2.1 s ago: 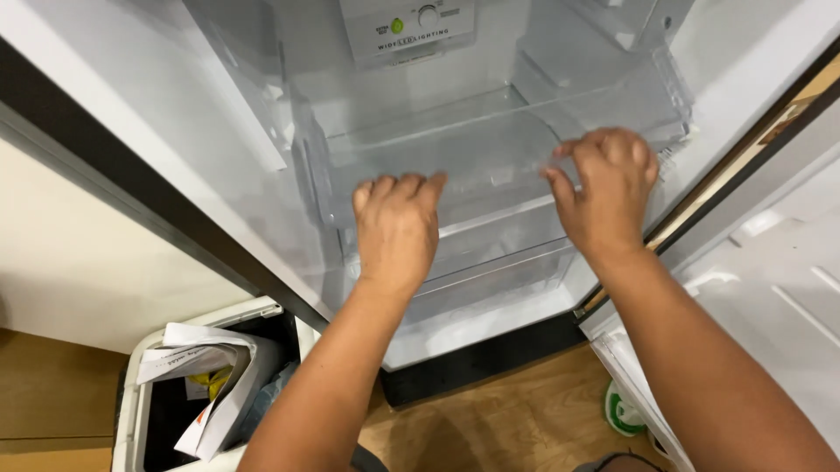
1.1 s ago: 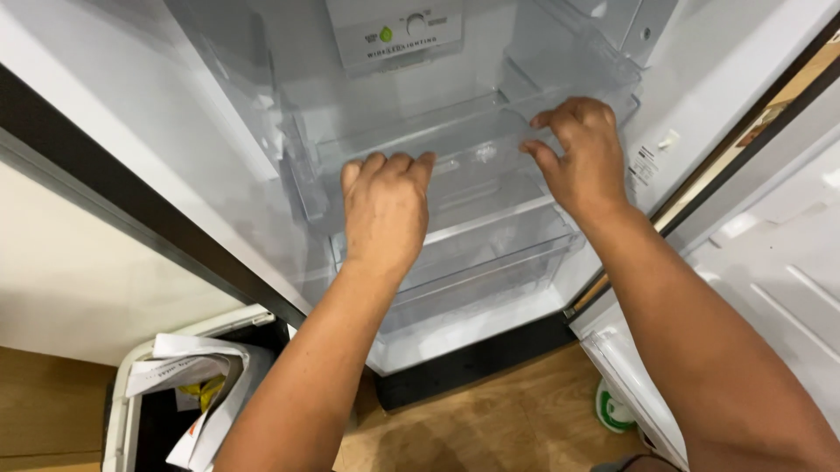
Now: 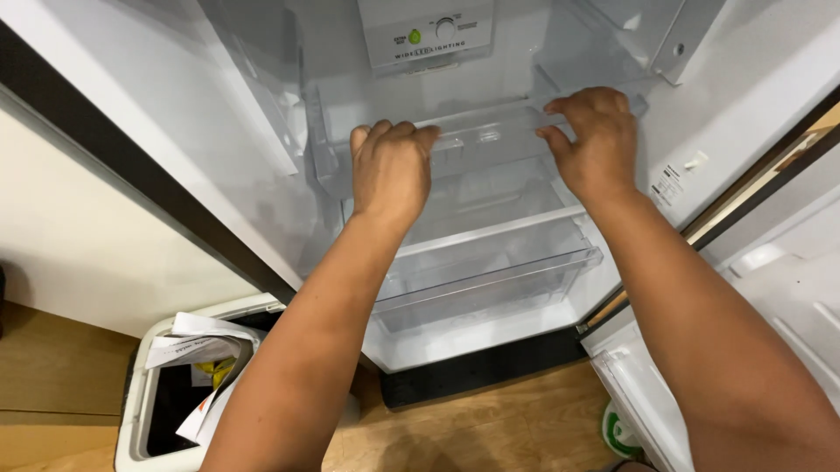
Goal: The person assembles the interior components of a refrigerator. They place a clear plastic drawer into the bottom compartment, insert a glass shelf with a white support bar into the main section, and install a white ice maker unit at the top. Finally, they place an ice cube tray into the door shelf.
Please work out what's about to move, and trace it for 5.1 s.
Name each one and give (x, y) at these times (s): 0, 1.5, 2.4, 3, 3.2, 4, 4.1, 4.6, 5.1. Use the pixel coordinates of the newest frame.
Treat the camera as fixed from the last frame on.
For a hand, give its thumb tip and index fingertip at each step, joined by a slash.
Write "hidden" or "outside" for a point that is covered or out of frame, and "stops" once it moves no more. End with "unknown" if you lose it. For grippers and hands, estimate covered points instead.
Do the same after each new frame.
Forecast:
clear plastic compartment flap: (475, 134) (496, 116) (482, 106) (483, 111) (486, 110) (496, 136) (504, 145) (519, 160) (489, 164)
left hand: (416, 150)/(435, 134) (441, 160)/(464, 127) (418, 140)/(432, 121) (414, 187)/(429, 168) (412, 184)/(431, 163) (433, 169)/(449, 144) (447, 180)/(461, 156) (445, 222)/(456, 203) (401, 254)/(432, 226)
right hand: (539, 133)/(548, 111) (583, 117)/(596, 92) (563, 113)/(561, 90) (566, 146)/(568, 140) (570, 139)/(569, 133) (584, 150)/(605, 99) (588, 157)/(609, 117) (604, 174)/(615, 159) (611, 198)/(618, 186)

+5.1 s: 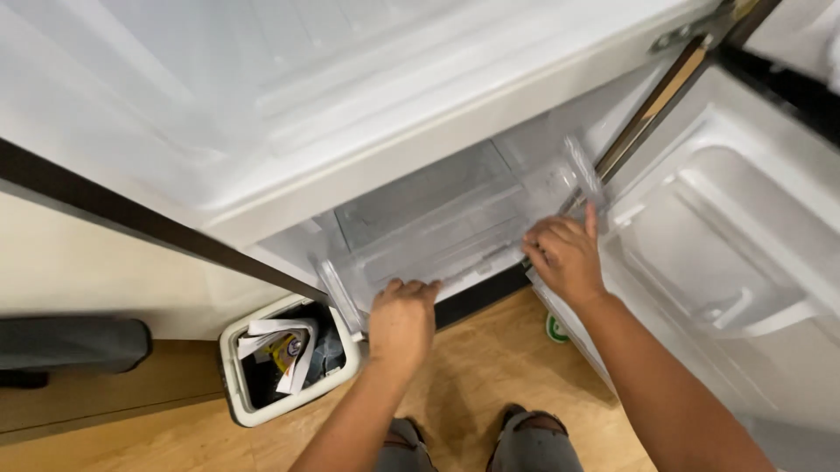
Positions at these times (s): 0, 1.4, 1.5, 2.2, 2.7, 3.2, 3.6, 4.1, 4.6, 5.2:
clear plastic compartment flap: (459, 239) (483, 268) (470, 253) outside outside (493, 189) (503, 359) outside outside outside
left hand: (422, 303)/(435, 283) outside outside (454, 164)/(467, 139) (458, 187)/(492, 128) (356, 451)/(375, 410) outside outside outside (700, 434)/(712, 443)
right hand: (525, 247)/(528, 242) (678, 280)/(703, 256) (704, 224)/(752, 190) (721, 22)/outside (725, 34)/outside (711, 171)/(760, 137) (703, 396)/(761, 404) outside outside outside

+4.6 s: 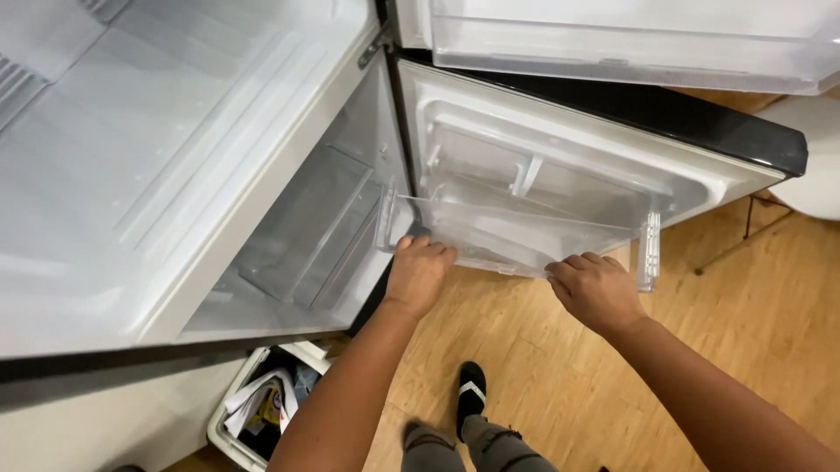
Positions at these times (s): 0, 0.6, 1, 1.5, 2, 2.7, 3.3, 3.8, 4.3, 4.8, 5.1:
clear plastic compartment flap: (518, 239) (534, 215) (529, 237) (505, 243) (490, 266) (373, 360) outside outside outside outside outside
left hand: (439, 265)/(447, 262) (466, 227)/(474, 227) (470, 258)/(480, 254) (471, 300)/(474, 298) (446, 295)/(448, 298) (370, 435)/(369, 425) outside outside outside outside outside
right hand: (552, 278)/(554, 271) (561, 257)/(564, 251) (564, 270)/(561, 265) (550, 268)/(547, 264) (525, 303)/(525, 298) (458, 345)/(448, 335) outside outside outside outside outside

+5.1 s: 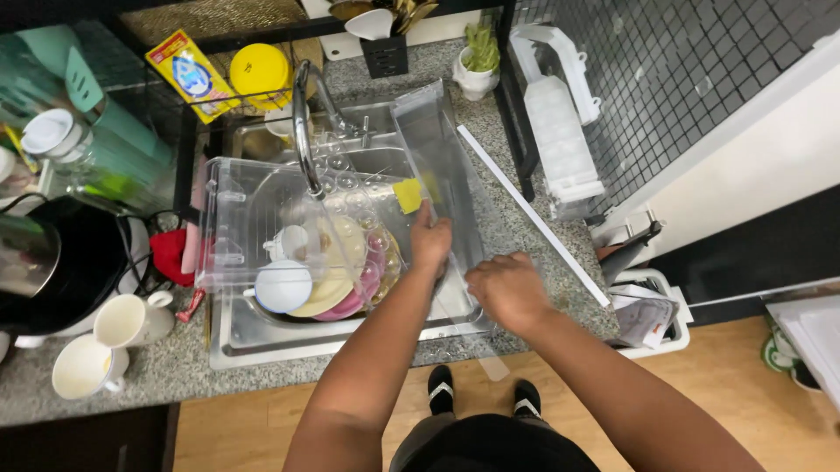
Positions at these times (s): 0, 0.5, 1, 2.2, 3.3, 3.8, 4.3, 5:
clear plastic compartment flap: (444, 190) (415, 186) (413, 199) stops
glass shelf with white trim: (488, 246) (488, 246) (485, 264) (486, 250) (560, 257) (602, 271) (601, 321) (787, 437)
left hand: (444, 220)/(423, 203) (392, 206)/(387, 189) (489, 223)/(461, 176) (511, 383)/(531, 326) (543, 198)/(587, 142) (590, 207)/(617, 173) (611, 326)/(620, 319) outside
right hand: (472, 291)/(474, 287) (483, 258)/(491, 228) (551, 255)/(562, 236) (559, 268)/(575, 288) (629, 215)/(669, 225) (807, 328)/outside outside outside

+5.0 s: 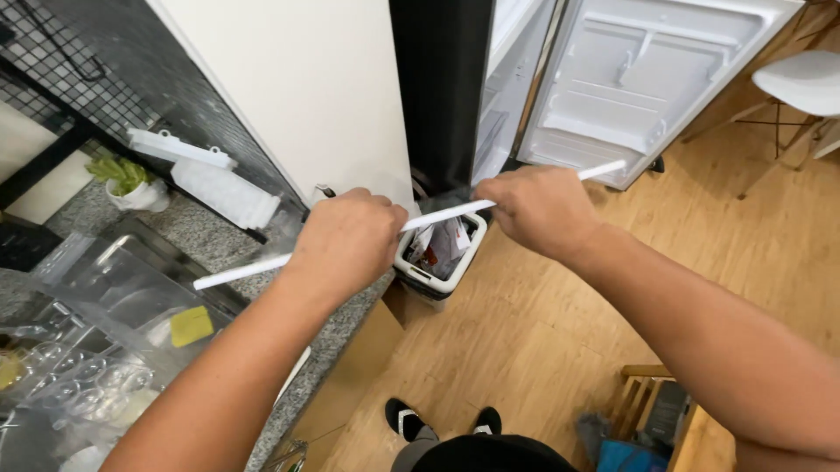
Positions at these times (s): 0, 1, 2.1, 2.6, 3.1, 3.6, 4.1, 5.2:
glass shelf with white trim: (413, 233) (672, 27) outside outside outside outside outside outside
left hand: (387, 235)/(385, 235) (602, 94)/(616, 66) (642, 43)/(642, 2) (637, 35)/(622, 13) (671, 12)/(622, 25) outside outside outside
right hand: (495, 202)/(488, 203) (736, 23)/(723, 33) outside outside outside outside outside outside

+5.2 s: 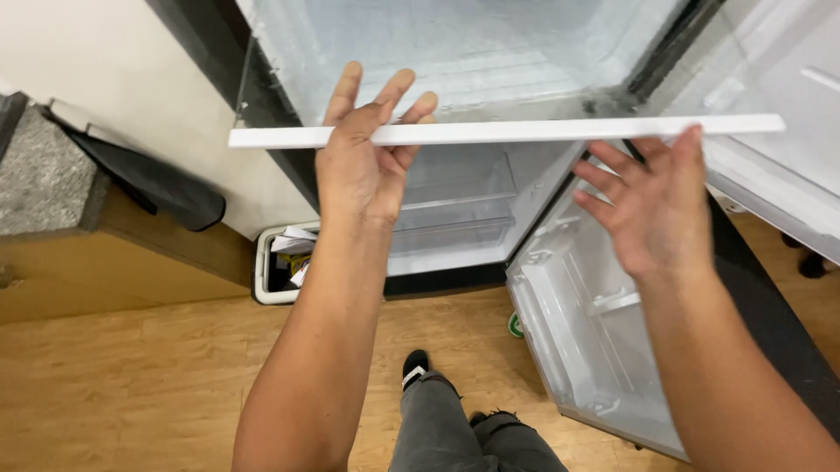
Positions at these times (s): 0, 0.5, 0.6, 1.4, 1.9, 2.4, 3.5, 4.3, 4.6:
glass shelf with white trim: (492, 66) (496, 64) (500, 63) (479, 68) (475, 60) (471, 64) (600, 136) (421, 259) (414, 283)
left hand: (379, 107)/(355, 69) (370, 98)/(348, 63) (374, 97)/(354, 61) (385, 134)/(355, 103) (387, 127)/(357, 97) (388, 131)/(357, 103) (445, 248)/(417, 257) (417, 295)/(385, 274) (378, 311)/(364, 294)
right hand: (698, 127)/(626, 129) (629, 96)/(621, 71) (631, 100)/(626, 78) (635, 91)/(620, 75) (625, 85)/(612, 72) (617, 99)/(605, 83) (606, 155)/(650, 108) (423, 313)/(405, 279) (407, 319)/(384, 294)

